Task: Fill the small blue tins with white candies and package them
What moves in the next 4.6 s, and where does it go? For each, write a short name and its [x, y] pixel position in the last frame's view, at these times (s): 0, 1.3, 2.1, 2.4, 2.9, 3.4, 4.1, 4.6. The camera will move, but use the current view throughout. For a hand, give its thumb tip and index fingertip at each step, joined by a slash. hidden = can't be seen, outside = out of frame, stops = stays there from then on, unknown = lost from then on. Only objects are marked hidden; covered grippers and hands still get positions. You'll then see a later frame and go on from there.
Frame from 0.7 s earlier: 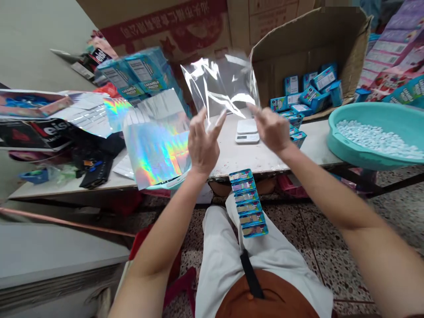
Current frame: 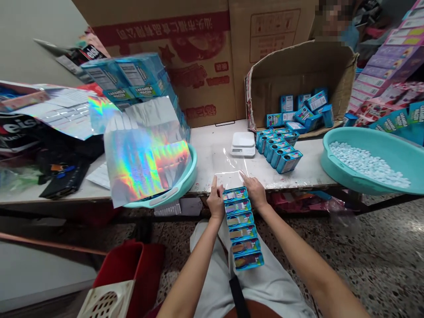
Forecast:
clear plastic bag: [231, 168] [239, 174] [241, 174] [241, 173] [240, 174] stops
left hand: [222, 187]/[214, 179] [230, 203]/[230, 193] [229, 195]/[229, 192] [232, 189]/[229, 186] [228, 197]/[233, 189] [229, 208]/[232, 202] [237, 198]/[233, 186] [243, 193]/[240, 186]
right hand: [245, 185]/[240, 173] [258, 198]/[254, 188] [258, 191]/[255, 188] [256, 188]/[254, 188] [258, 192]/[253, 190] [262, 204]/[258, 199] [257, 192]/[253, 192] [257, 204]/[254, 200]

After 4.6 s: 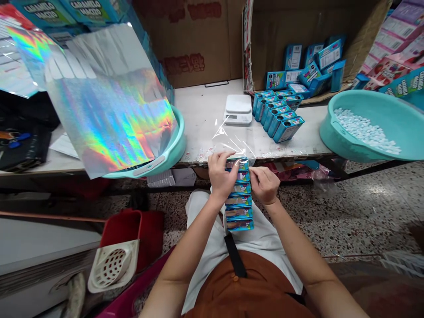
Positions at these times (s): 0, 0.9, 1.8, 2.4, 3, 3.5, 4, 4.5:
clear plastic bag: [233, 141] [233, 143] [234, 146] [237, 155] [238, 147] [234, 190] [236, 202] [234, 209]
row pack of blue tins: [238, 195] [238, 197] [238, 197] [238, 197] [238, 197] [235, 231] [239, 232] [237, 236]
left hand: [237, 161]/[235, 154] [220, 166]/[219, 171] [220, 168]/[220, 166] [222, 187]/[222, 187] [222, 180]/[224, 185] [220, 227]/[224, 232] [225, 247]/[227, 252] [224, 250]/[222, 256]
right hand: [252, 172]/[249, 168] [250, 164]/[250, 172] [251, 169]/[253, 170] [253, 187]/[252, 186] [251, 176]/[247, 184] [253, 215]/[249, 216] [259, 230]/[255, 226] [263, 237]/[267, 246]

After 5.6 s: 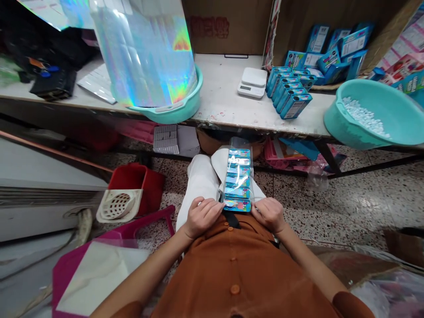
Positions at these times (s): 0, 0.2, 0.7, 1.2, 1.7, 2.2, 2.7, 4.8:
clear plastic bag: [238, 172] [237, 172] [240, 173] [240, 171] [242, 162] [247, 164] [243, 165] [236, 176]
row pack of blue tins: [238, 180] [237, 179] [240, 180] [241, 176] [242, 166] [246, 166] [242, 168] [236, 180]
left hand: [221, 207]/[224, 205] [221, 209]/[224, 207] [221, 207]/[222, 208] [237, 207]/[230, 173] [237, 190]/[231, 170] [237, 193]/[241, 178] [236, 197]/[241, 190] [233, 196]/[235, 179]
right hand: [252, 204]/[256, 210] [252, 204]/[257, 210] [252, 204]/[256, 210] [253, 195]/[250, 181] [252, 183]/[248, 174] [254, 186]/[248, 177] [248, 201]/[241, 193] [247, 181]/[239, 177]

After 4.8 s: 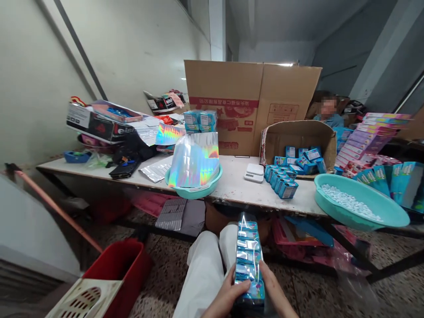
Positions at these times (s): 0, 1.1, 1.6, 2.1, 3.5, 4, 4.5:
clear plastic bag: [248, 256] [240, 162] [231, 157] [224, 154] stops
row pack of blue tins: [248, 261] [239, 163] [231, 158] [224, 154] stops
holographic foil sheets: [194, 161] [194, 161] [194, 161] [194, 161] [225, 156] [180, 160] [202, 176]
teal basin of shiny blue pieces: [195, 179] [195, 179] [195, 179] [195, 179] [186, 172] [185, 174] [183, 176]
right hand: [260, 262]/[251, 259] [244, 163]/[239, 164] unknown

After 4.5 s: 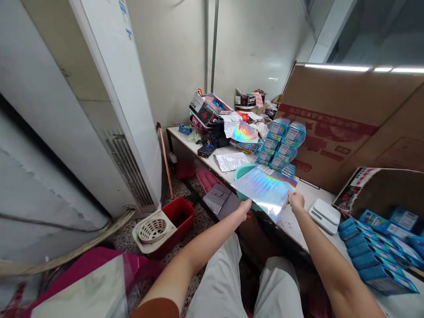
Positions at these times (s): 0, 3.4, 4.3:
holographic foil sheets: [266, 190] outside outside
teal basin of shiny blue pieces: [250, 181] [282, 167] [282, 167]
left hand: [254, 196]/[255, 200] [327, 254]/[326, 258] [381, 215]/[378, 208]
right hand: [289, 191]/[287, 196] outside outside

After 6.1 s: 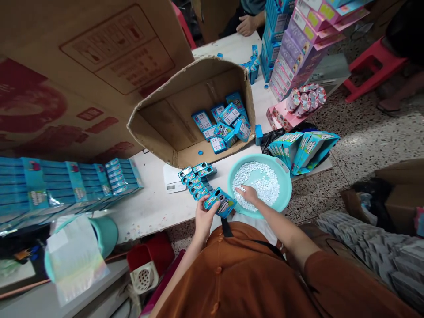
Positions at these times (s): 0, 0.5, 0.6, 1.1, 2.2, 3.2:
small blue tin: [220, 202] [229, 197] [235, 196] [250, 199] [254, 196] [258, 194]
left hand: [218, 202]/[210, 195] [232, 201]/[226, 193] [238, 201]/[234, 192] [251, 204]/[253, 193] [256, 201]/[257, 190] [258, 198]/[257, 186]
right hand: [236, 189]/[238, 189] [251, 179]/[250, 183] [258, 176]/[257, 179] [273, 174]/[268, 181] [276, 176]/[268, 183] [280, 174]/[269, 185]

